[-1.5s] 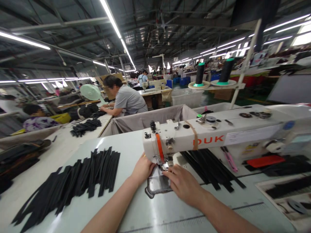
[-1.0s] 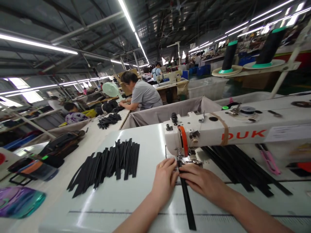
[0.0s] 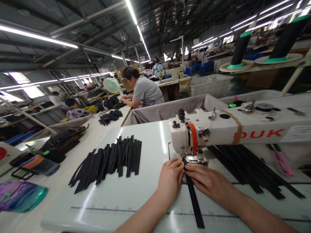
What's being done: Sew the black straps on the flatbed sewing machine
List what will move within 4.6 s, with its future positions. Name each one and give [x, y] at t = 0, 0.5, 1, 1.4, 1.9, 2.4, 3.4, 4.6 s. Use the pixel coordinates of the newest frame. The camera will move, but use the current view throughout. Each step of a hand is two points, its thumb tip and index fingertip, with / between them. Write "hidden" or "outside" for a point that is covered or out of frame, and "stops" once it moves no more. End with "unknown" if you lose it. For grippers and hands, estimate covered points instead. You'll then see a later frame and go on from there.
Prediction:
black fabric strap: [192, 194] [193, 194] [192, 191] [191, 173] [185, 164] [184, 160] [174, 152] [141, 162]
left hand: [184, 170]/[189, 168] [185, 168]/[189, 169] [184, 169]/[188, 165] [183, 167]/[188, 165] [183, 167]/[188, 166] [184, 167]/[189, 167] [181, 166]/[178, 155] [182, 164]/[181, 158]
right hand: [194, 178]/[184, 173] [193, 178]/[183, 173] [192, 179]/[184, 171] [198, 179]/[188, 179] [198, 176]/[188, 176] [197, 171]/[187, 166] [219, 158]/[218, 160] [201, 191]/[184, 190]

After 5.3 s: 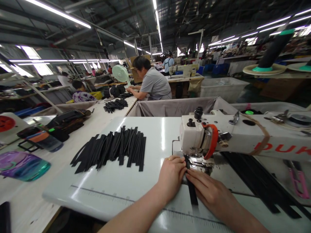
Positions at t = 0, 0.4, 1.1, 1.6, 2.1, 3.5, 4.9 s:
black fabric strap: [190, 182] [192, 185] [192, 170] [191, 162] [191, 159] [186, 156] [198, 196]
left hand: [187, 167]/[190, 169] [188, 167]/[189, 169] [185, 166]/[190, 169] [187, 167]/[191, 169] [187, 166]/[192, 166] [180, 152]/[180, 156] [187, 174]/[192, 170]
right hand: [198, 184]/[187, 175] [198, 183]/[186, 174] [203, 185]/[194, 186] [199, 174]/[189, 169] [199, 173]/[189, 165] [200, 174]/[189, 166] [201, 180]/[191, 175]

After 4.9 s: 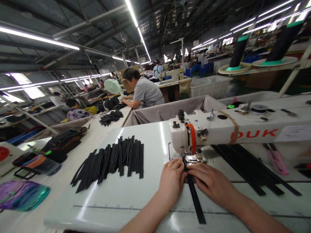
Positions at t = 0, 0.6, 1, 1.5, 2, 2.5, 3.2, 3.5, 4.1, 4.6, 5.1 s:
black fabric strap: [193, 191] [187, 172] [185, 162] [184, 160] [184, 159] [185, 159] [172, 157] [145, 162] stops
black fabric strap: hidden hidden hidden hidden hidden hidden hidden [200, 186] [196, 198] [191, 193] [191, 193]
left hand: [184, 173]/[188, 168] [186, 172]/[188, 168] [184, 170]/[188, 169] [184, 169]/[187, 171] [183, 168]/[188, 169] [183, 168]/[188, 170] [175, 164]/[174, 154] [187, 171]/[185, 165] [185, 164]/[181, 161] [183, 166]/[187, 168] [185, 168]/[189, 171]
right hand: [196, 176]/[188, 173] [197, 179]/[191, 184] [198, 173]/[187, 171] [198, 171]/[186, 167] [198, 171]/[186, 166] [198, 172]/[187, 167] [235, 164]/[232, 161] [209, 196]/[200, 179] [194, 184]/[181, 181] [197, 182]/[182, 174] [196, 183]/[182, 176]

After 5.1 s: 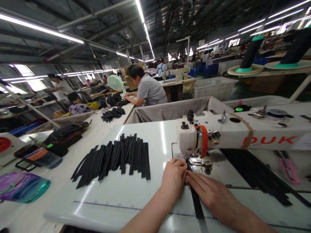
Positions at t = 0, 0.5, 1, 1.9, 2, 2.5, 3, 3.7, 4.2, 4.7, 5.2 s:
black fabric strap: [195, 197] [197, 198] [196, 187] [189, 164] [189, 164] [189, 162] [189, 162] [183, 161] [191, 186] [193, 183] [192, 177]
left hand: [189, 170]/[193, 174] [188, 171]/[193, 174] [187, 167]/[192, 170] [186, 168]/[192, 171] [186, 168]/[192, 171] [188, 164]/[192, 170] [187, 166]/[192, 170] [182, 160]/[182, 164] [187, 174]/[192, 170] [187, 171]/[192, 170] [187, 168]/[192, 166]
right hand: [201, 186]/[186, 178] [201, 185]/[187, 177] [202, 181]/[186, 173] [202, 176]/[190, 173] [202, 175]/[190, 171] [203, 176]/[189, 170] [203, 176]/[191, 173] [202, 179]/[188, 172] [199, 179]/[192, 178] [201, 178]/[193, 176] [202, 181]/[195, 183]

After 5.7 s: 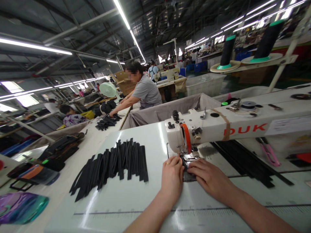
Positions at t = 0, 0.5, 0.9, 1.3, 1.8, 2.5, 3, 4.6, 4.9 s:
black fabric strap: [184, 162] [182, 159] [182, 158] [182, 158] [182, 158] [168, 155] [165, 154] [144, 163] [144, 163]
black fabric strap: hidden hidden hidden hidden hidden hidden hidden [240, 159] [232, 156]
left hand: [182, 166]/[186, 163] [182, 166]/[187, 162] [182, 165]/[186, 161] [182, 167]/[185, 159] [177, 164]/[183, 159] [168, 162]/[167, 158] [168, 156]/[165, 160] [139, 156]/[136, 153] [172, 158]/[173, 162]
right hand: [196, 173]/[187, 174] [197, 169]/[185, 164] [196, 170]/[186, 165] [196, 170]/[186, 165] [198, 170]/[187, 166] [198, 169]/[187, 166] [196, 169]/[187, 165] [226, 155]/[228, 154] [230, 159]/[229, 160]

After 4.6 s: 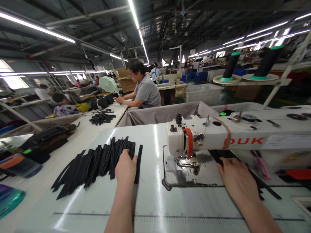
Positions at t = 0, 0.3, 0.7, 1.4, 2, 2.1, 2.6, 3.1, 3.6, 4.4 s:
black fabric strap: [233, 170] [226, 166] [188, 206] [183, 196] [185, 200] [185, 199] [182, 186] [179, 172] [177, 164] [177, 162]
left hand: [134, 156]/[130, 152] [169, 162]/[168, 166] [185, 176]/[184, 175] [176, 171]/[179, 175] [176, 170]/[179, 173] [177, 170]/[179, 173] [175, 166]/[179, 171] [175, 168]/[180, 172] [177, 168]/[180, 171] [177, 166]/[178, 169]
right hand: [220, 164]/[222, 163] [225, 168]/[223, 170] [199, 209]/[184, 201] [192, 189]/[177, 181] [191, 185]/[177, 179] [191, 185]/[177, 178] [190, 183]/[180, 183] [190, 182]/[181, 183] [191, 178]/[178, 173] [190, 177]/[178, 170]

